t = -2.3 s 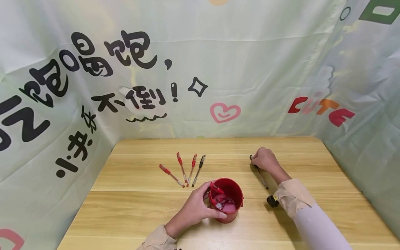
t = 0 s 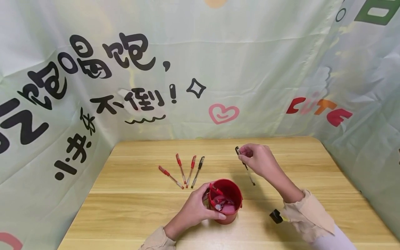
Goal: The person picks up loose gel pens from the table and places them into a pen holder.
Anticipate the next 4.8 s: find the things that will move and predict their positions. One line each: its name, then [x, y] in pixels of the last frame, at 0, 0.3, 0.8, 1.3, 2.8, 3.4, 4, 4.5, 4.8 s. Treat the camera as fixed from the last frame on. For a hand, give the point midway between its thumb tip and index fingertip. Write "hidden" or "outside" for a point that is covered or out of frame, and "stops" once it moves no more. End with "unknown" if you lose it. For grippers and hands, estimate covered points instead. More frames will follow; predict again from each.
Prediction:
black gel pen: [246, 167] [242, 166] [237, 165] [228, 173] [218, 190] [218, 188] [221, 188] [224, 192] [224, 192]
right hand: [243, 156] [240, 156] [237, 156] [230, 166] [221, 186] [222, 185] [222, 183] [232, 188] [233, 195]

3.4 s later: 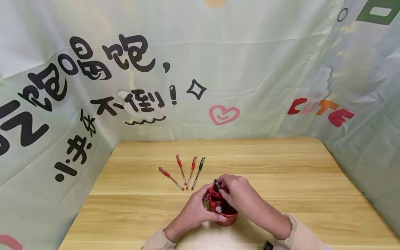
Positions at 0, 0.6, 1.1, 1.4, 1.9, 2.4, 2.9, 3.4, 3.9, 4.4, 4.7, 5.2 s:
red gel pen: [171, 178] [171, 178] [171, 178] [171, 178] [171, 178] [171, 178] [171, 178] [171, 178] [172, 179] [161, 182] [162, 185] [169, 184]
left hand: [226, 201] [227, 201] [226, 201] [226, 200] [226, 201] [226, 201] [211, 190] [181, 169] [168, 174] [166, 172] [168, 175] [174, 175]
right hand: [223, 187] [222, 185] [233, 190] [234, 198] [231, 201] stops

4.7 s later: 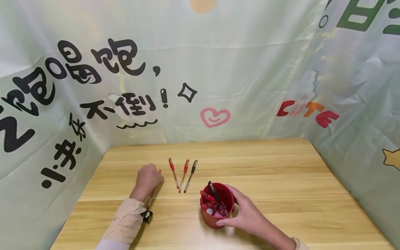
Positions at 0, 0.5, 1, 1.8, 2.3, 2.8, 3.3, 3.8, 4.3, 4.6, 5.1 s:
red gel pen: [154, 189] [160, 187] [171, 178] [188, 167] [199, 170] [213, 182] [219, 191] [222, 194] stops
left hand: [159, 179] [165, 178] [179, 165] [192, 161] [201, 165] [217, 173] [226, 184] [227, 188] [228, 191] [228, 191] [229, 188]

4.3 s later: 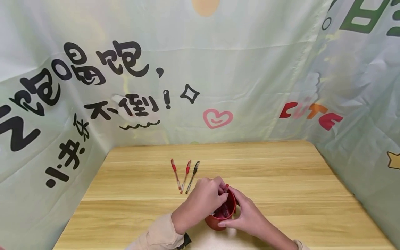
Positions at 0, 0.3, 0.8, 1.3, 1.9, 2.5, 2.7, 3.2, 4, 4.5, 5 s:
red gel pen: [176, 174] [176, 174] [176, 174] [176, 174] [176, 174] [176, 174] [176, 174] [176, 174] [169, 174] [166, 174] [167, 170]
left hand: [230, 192] [230, 193] [231, 190] [227, 176] [206, 154] [184, 152] [179, 154] [176, 163] stops

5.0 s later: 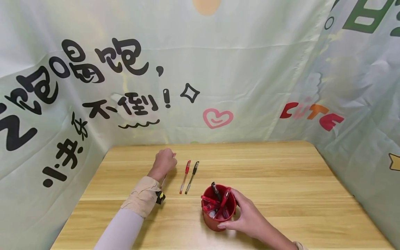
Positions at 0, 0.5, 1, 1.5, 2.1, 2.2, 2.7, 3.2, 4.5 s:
red gel pen: [168, 171] [172, 164] [179, 159] [190, 157] [201, 157] [204, 160] [218, 175] [227, 192] [230, 204]
left hand: [173, 161] [181, 150] [188, 144] [201, 142] [213, 146] [216, 148] [229, 166] [238, 186] [236, 201]

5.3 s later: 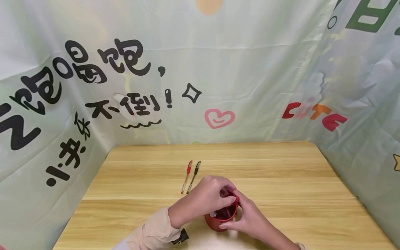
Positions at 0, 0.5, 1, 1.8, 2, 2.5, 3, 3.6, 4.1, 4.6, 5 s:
red gel pen: [187, 176] [187, 176] [187, 176] [187, 176] [187, 176] [183, 175] [179, 177] [178, 176] [183, 168] [191, 163] [196, 163]
left hand: [239, 195] [231, 174] [214, 157] [193, 160] [193, 162] [191, 167] [191, 167] [190, 167] [198, 160] [206, 154] [216, 154]

